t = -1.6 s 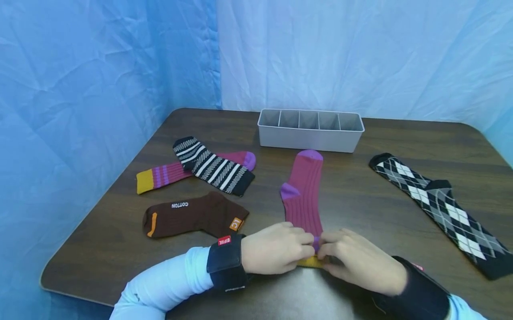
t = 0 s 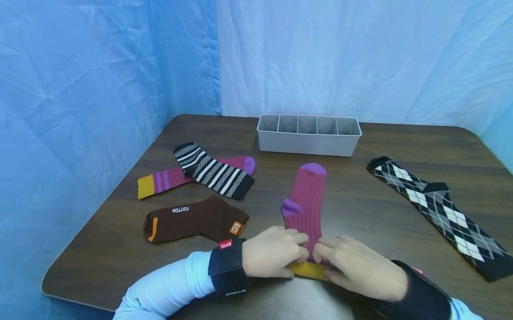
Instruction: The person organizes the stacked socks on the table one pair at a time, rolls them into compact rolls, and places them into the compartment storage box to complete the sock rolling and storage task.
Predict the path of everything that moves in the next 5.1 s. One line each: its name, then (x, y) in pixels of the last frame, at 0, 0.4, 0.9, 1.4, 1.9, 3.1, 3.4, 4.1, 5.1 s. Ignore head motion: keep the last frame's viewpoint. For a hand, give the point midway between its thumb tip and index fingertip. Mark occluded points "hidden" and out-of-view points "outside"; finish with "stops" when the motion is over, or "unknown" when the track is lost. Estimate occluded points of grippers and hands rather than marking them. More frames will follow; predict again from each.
left hand: (294, 269) (292, 261) (291, 257) (296, 256) (293, 259) (295, 244) (296, 244) (293, 258) (291, 261)
right hand: (318, 271) (317, 275) (318, 268) (317, 258) (318, 266) (315, 251) (316, 257) (318, 264) (313, 265)

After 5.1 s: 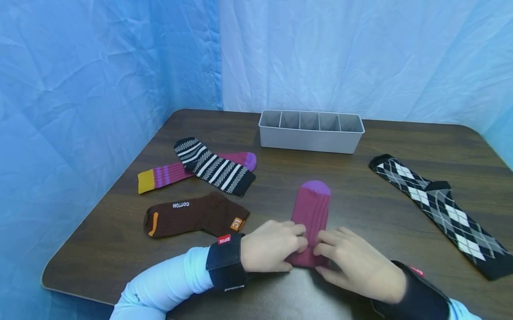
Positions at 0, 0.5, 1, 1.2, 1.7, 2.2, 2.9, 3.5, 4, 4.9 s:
magenta sock with yellow cuff: (312, 227) (313, 229) (316, 234) (312, 234) (312, 234) (311, 242) (312, 242) (312, 245) stops
left hand: (292, 258) (296, 251) (298, 249) (299, 255) (294, 255) (296, 262) (298, 254) (300, 251) (308, 263) (299, 247)

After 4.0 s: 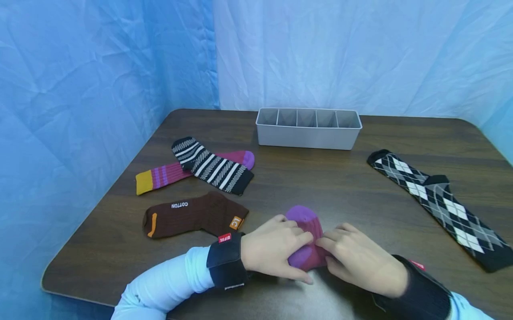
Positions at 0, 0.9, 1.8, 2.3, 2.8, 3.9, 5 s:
magenta sock with yellow cuff: (311, 245) (310, 245) (311, 244) (309, 240) (309, 239) (302, 225) (302, 216)
left hand: (308, 260) (298, 245) (301, 245) (300, 233) (302, 229) (303, 223) (299, 201)
right hand: (317, 251) (317, 257) (317, 245) (316, 247) (316, 244) (307, 237) (304, 216)

